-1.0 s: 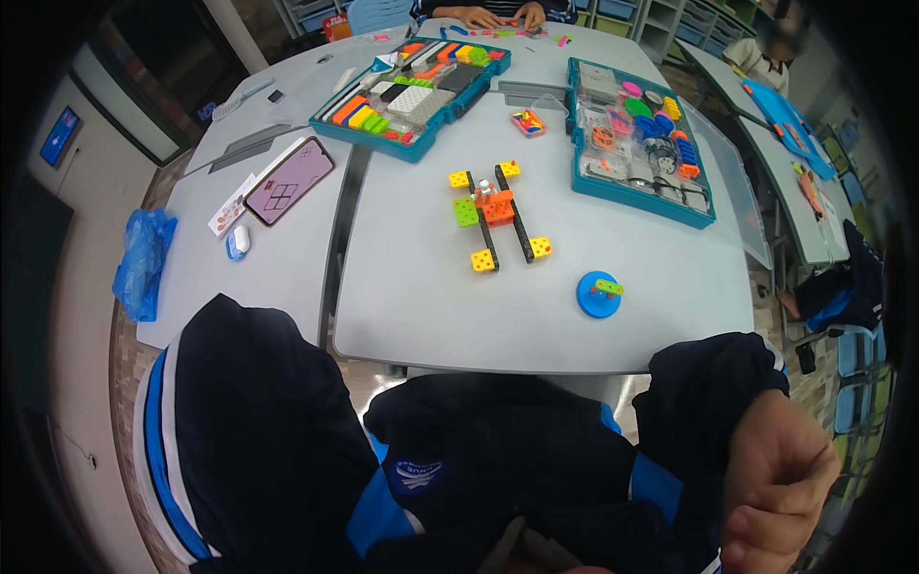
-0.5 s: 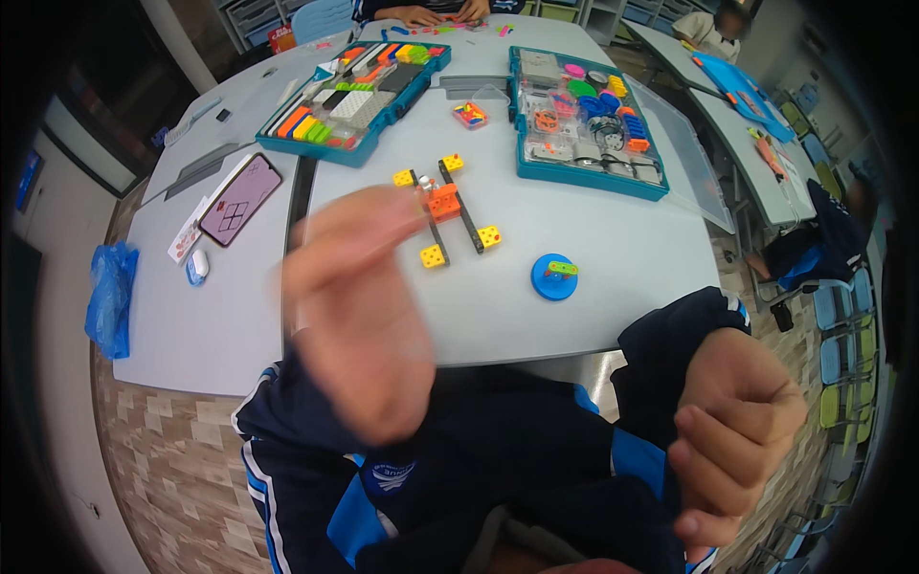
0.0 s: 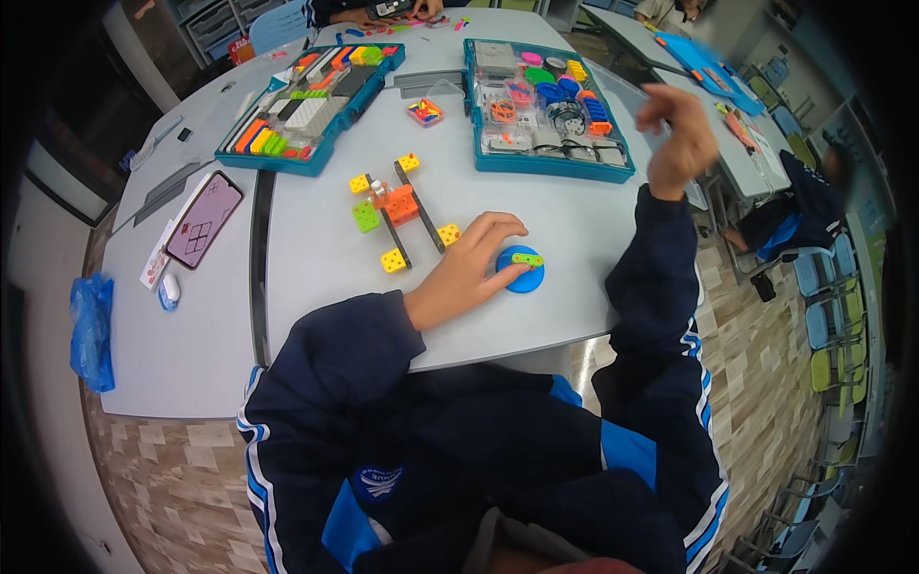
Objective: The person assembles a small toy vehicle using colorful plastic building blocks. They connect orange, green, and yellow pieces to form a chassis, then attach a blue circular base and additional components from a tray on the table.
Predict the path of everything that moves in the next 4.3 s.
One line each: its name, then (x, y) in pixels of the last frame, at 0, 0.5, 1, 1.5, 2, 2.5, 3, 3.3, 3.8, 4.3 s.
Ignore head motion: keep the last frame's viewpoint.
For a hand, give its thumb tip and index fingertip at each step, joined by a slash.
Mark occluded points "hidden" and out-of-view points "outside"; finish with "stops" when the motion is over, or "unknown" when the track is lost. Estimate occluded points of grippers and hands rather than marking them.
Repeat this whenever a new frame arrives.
left hand: (523, 273)/(525, 241) (523, 276)/(524, 261) (521, 267)/(525, 254) (512, 258)/(517, 243) stops
right hand: (674, 106)/(641, 88) (522, 148)/(517, 137) (522, 148)/(518, 137) (523, 147)/(519, 137) (524, 146)/(520, 137) (524, 148)/(523, 140) (522, 147)/(518, 139) (521, 147)/(517, 140) (522, 147)/(516, 140) (523, 139)/(518, 131)

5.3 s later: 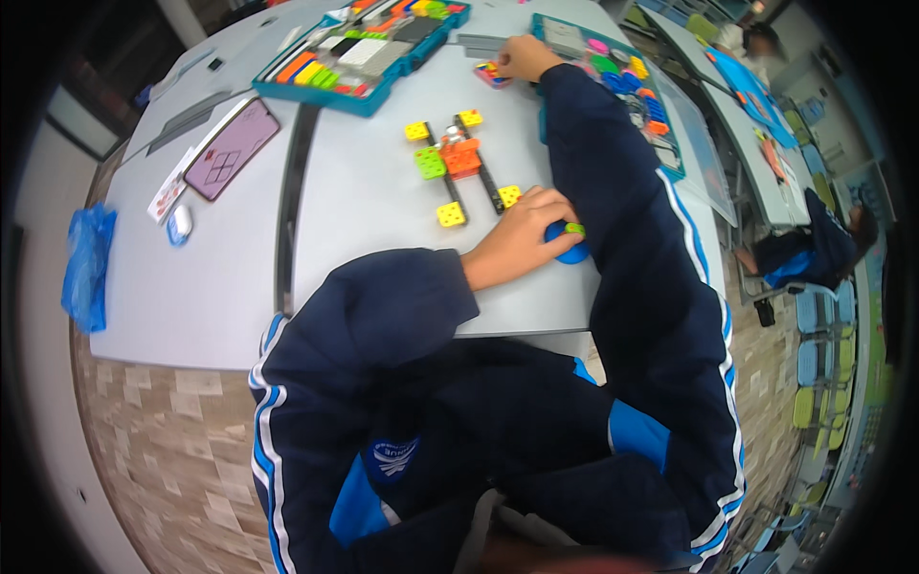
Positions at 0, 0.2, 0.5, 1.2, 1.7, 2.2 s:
small red connector pin: hidden hidden (493, 65) (582, 217) stops
right hand: (501, 71)/(501, 64) (500, 72)/(500, 66) (497, 70)/(498, 64) (586, 215)/(583, 209) (585, 227)/(589, 222) (641, 104)/(641, 99)

